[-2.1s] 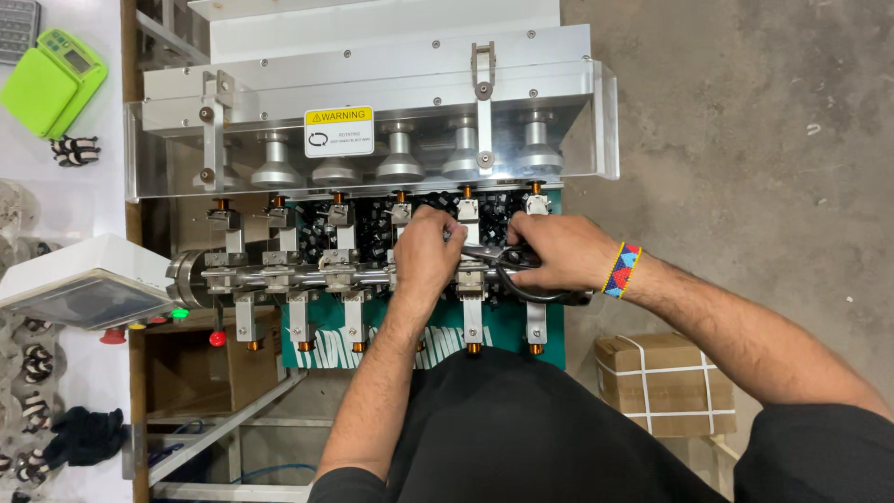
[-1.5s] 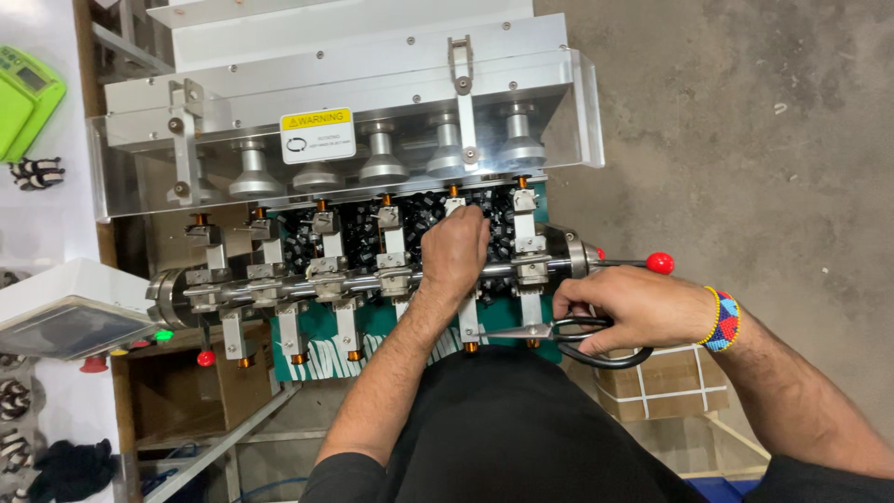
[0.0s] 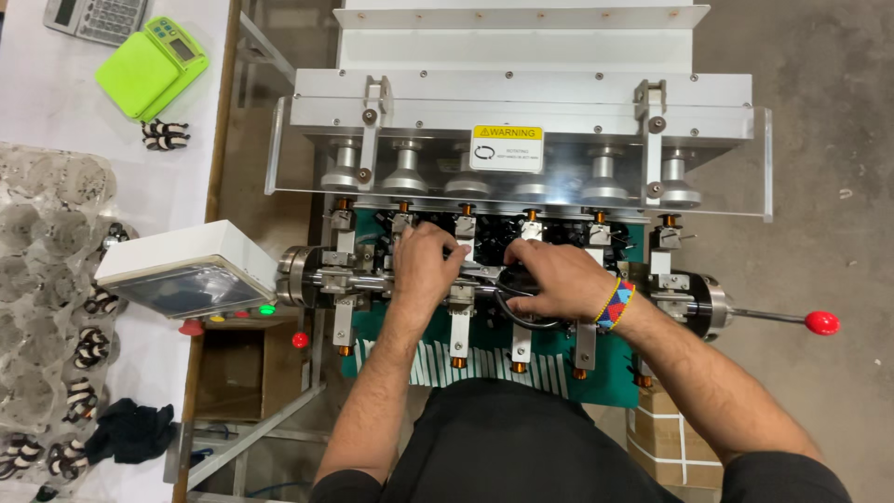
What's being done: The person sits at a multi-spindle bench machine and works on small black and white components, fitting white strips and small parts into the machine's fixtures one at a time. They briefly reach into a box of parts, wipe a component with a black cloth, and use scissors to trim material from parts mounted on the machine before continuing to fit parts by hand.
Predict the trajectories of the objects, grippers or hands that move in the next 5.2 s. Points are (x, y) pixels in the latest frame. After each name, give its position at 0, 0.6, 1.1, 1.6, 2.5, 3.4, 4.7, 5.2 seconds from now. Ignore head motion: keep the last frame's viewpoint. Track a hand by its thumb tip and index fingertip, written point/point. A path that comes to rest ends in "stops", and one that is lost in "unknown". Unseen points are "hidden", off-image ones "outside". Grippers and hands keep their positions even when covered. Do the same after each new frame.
black-handled scissors: (503, 285) (529, 340) (430, 279) (461, 332) (468, 388) hidden hidden hidden
copper coil on black bobbin: (644, 380) (644, 380) (644, 380) (644, 380) (644, 380) (644, 380) (546, 443) (447, 391)
left hand: (463, 241)/(450, 243) (499, 249)/(492, 248) (401, 235)/(393, 236) (433, 242)/(433, 235) (356, 243)/(353, 241) (604, 385)/(617, 370) (538, 451)/(554, 424) (451, 400)/(455, 371)
right hand: (515, 302)/(515, 260) (544, 360)/(531, 314) (445, 307)/(442, 261) (472, 352)/(465, 311) (480, 408)/(477, 380) (575, 343)/(582, 317) (559, 413)/(559, 448) (466, 438)/(462, 441)

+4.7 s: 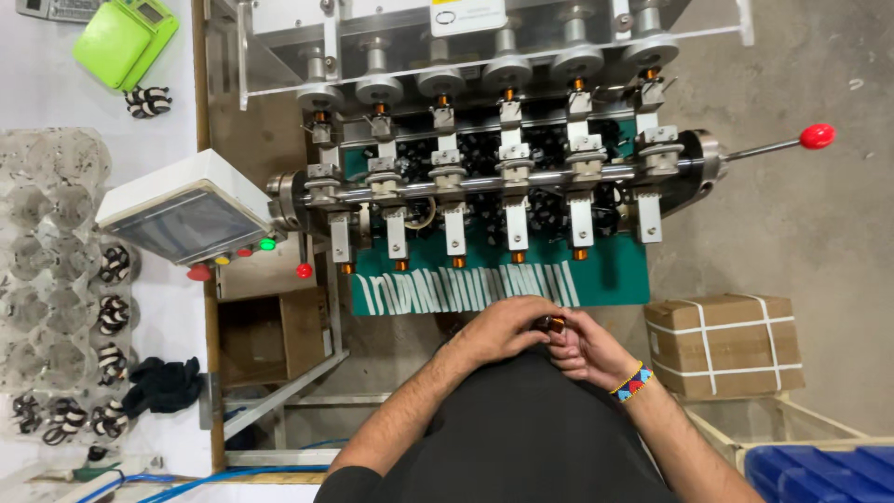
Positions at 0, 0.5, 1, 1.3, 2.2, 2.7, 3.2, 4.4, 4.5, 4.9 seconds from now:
copper coil on black bobbin: (553, 324) (449, 284) (490, 305) (511, 295) (513, 295) (482, 307) (459, 325) (594, 297) (600, 284) (595, 263)
white tape strip: (570, 284) (570, 284) (570, 284) (570, 284) (526, 328) (495, 316) (461, 326) (593, 297) (599, 284) (599, 263)
left hand: (546, 335)/(560, 307) (455, 300)/(455, 274) (486, 313)/(494, 291) (506, 307)/(507, 285) (511, 309)/(506, 284) (487, 318)/(491, 294) (448, 321)/(468, 317) (569, 282)/(555, 263) (582, 249)/(572, 236) (517, 278)/(518, 278)
right hand: (566, 306)/(570, 338) (474, 333)/(471, 339) (482, 333)/(482, 333) (499, 337)/(499, 339) (532, 323)/(533, 312) (499, 334)/(502, 328) (478, 327)/(475, 317) (589, 299)/(586, 291) (596, 285)/(593, 273) (589, 290)/(584, 278)

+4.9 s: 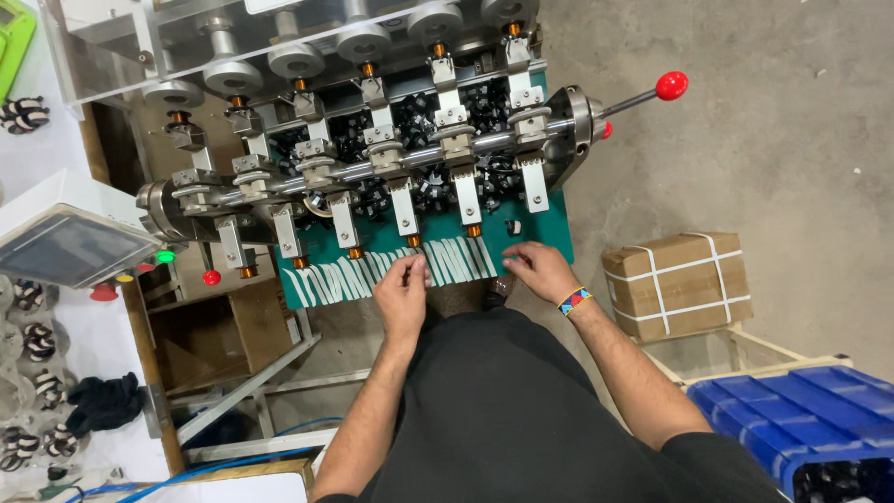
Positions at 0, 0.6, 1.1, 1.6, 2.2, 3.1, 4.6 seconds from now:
copper coil on black bobbin: (474, 231) (435, 303) (351, 282) (391, 283) (416, 290) (386, 305) (463, 287)
white tape strip: (487, 257) (487, 257) (487, 257) (487, 257) (487, 257) (413, 303) (466, 287)
left hand: (425, 256)/(428, 255) (430, 319)/(437, 292) (363, 290)/(367, 264) (395, 293)/(397, 267) (422, 302)/(416, 280) (399, 312)/(397, 287) (470, 288)/(457, 270)
right hand: (505, 258)/(502, 245) (460, 279)/(462, 313) (396, 323)/(397, 328) (389, 317)/(397, 318) (478, 238)/(477, 226) (416, 322)/(423, 307) (484, 290)/(475, 275)

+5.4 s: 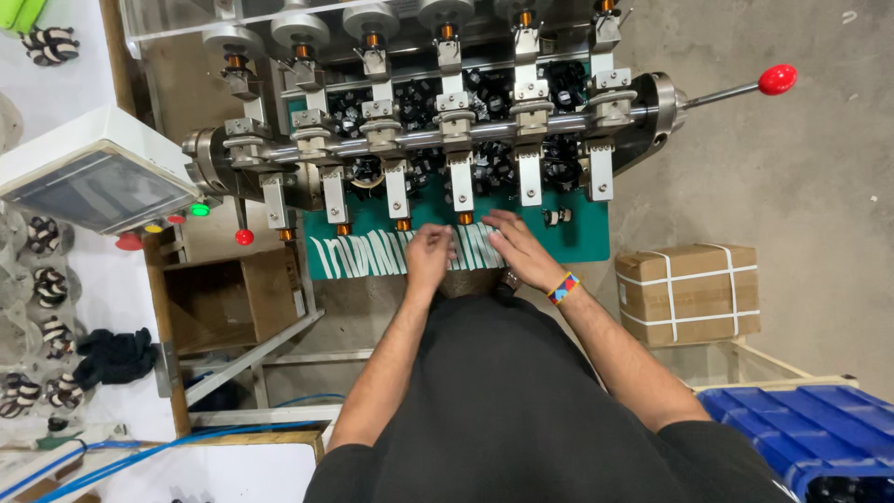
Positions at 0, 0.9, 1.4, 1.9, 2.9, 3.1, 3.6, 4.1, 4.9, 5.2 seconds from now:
copper coil on black bobbin: (465, 218) (424, 267) (448, 243) (442, 255) (419, 263) (410, 260) (427, 267) (481, 263) (550, 227) (550, 231)
white tape strip: hidden (509, 243) (509, 243) (509, 243) (438, 282) (428, 271) (433, 266) (485, 260) (550, 227) (552, 232)
left hand: (452, 227)/(452, 228) (420, 280)/(426, 251) (448, 262)/(451, 235) (446, 268)/(437, 244) (429, 275)/(431, 250) (418, 269)/(422, 243) (428, 282)/(437, 259) (478, 280)/(482, 242) (383, 206)/(384, 203) (403, 231)/(406, 235)
right hand: (493, 238)/(485, 225) (444, 276)/(433, 299) (455, 277)/(458, 280) (503, 254)/(509, 230) (453, 291)/(452, 282) (444, 297)/(442, 299) (454, 262)/(453, 252) (491, 261)/(492, 253) (544, 222)/(554, 218) (452, 243)/(450, 232)

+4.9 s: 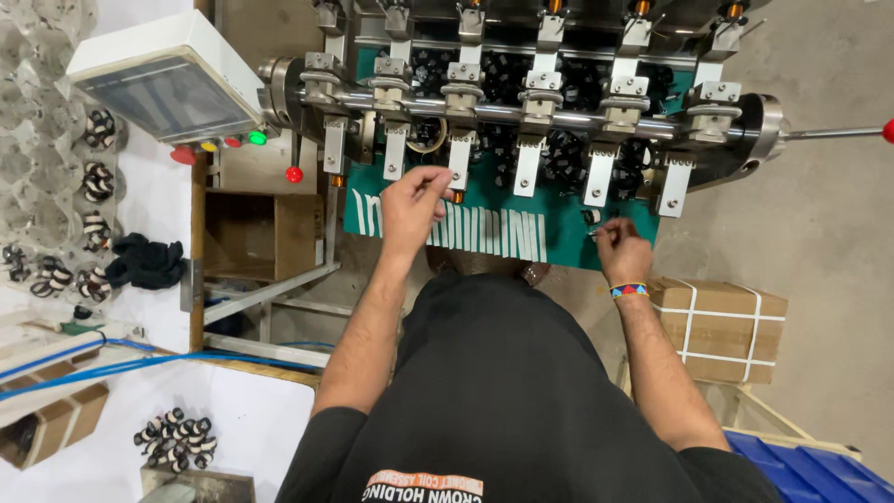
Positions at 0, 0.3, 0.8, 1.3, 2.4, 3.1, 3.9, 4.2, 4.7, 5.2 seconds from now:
copper coil on black bobbin: (455, 197) (455, 197) (444, 259) (457, 227) (464, 231) (451, 247) (461, 260) (475, 256) (530, 267) (527, 269)
white tape strip: (542, 238) (542, 238) (542, 238) (542, 238) (542, 238) (459, 275) (462, 261) (481, 255) (533, 268) (528, 268)
left hand: (443, 174)/(444, 172) (449, 204)/(451, 209) (439, 269)/(452, 244) (455, 240)/(468, 219) (466, 244)/(458, 221) (456, 258)/(467, 223) (444, 256)/(465, 251) (470, 265)/(481, 247) (528, 281)/(538, 241) (523, 265)/(526, 262)
right hand: (592, 227)/(603, 225) (498, 227)/(497, 216) (472, 250)/(468, 280) (476, 264)/(472, 269) (542, 232)/(547, 214) (464, 253)/(471, 233) (472, 259)/(475, 252) (501, 252)/(506, 231) (542, 264)/(545, 257) (536, 279)/(535, 259)

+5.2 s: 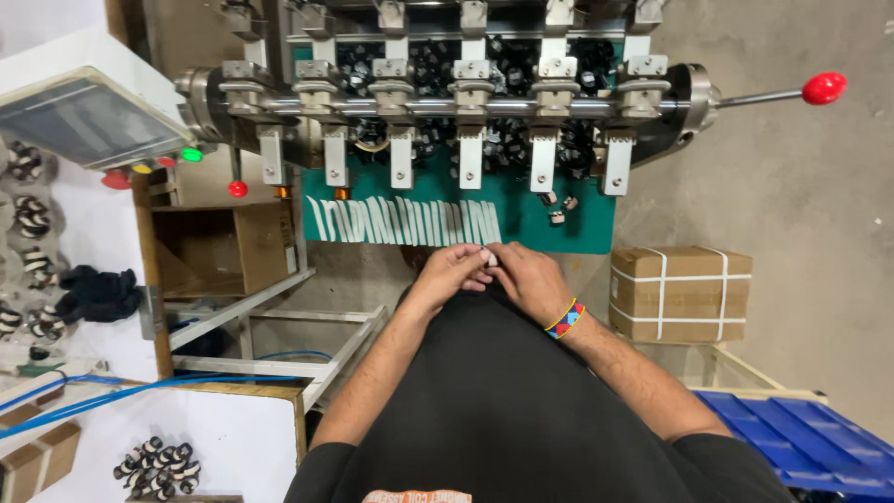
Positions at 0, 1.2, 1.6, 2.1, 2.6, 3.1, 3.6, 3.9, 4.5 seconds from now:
copper coil on black bobbin: (487, 258) (529, 207) stops
copper coil on black bobbin: (341, 193) (357, 238) (377, 232) (449, 236) (432, 235) (403, 244) (377, 251) (371, 241) (413, 247)
white tape strip: (489, 257) (531, 207) stops
white tape strip: (494, 222) (494, 222) (494, 222) (494, 222) (494, 222) (462, 252) (412, 270) (406, 252) (433, 242)
left hand: (484, 254)/(488, 250) (348, 244)/(347, 226) (395, 242)/(400, 215) (451, 249)/(457, 224) (435, 247)/(429, 222) (418, 255)/(414, 227) (406, 260)/(410, 234) (398, 252)/(405, 227) (427, 261)/(438, 230)
right hand: (496, 268)/(493, 248) (393, 227)/(386, 255) (419, 227)/(411, 258) (467, 245)/(471, 246) (478, 237)/(484, 221) (466, 248)/(468, 244) (423, 268)/(437, 236) (423, 275)/(422, 275) (459, 237)/(460, 217)

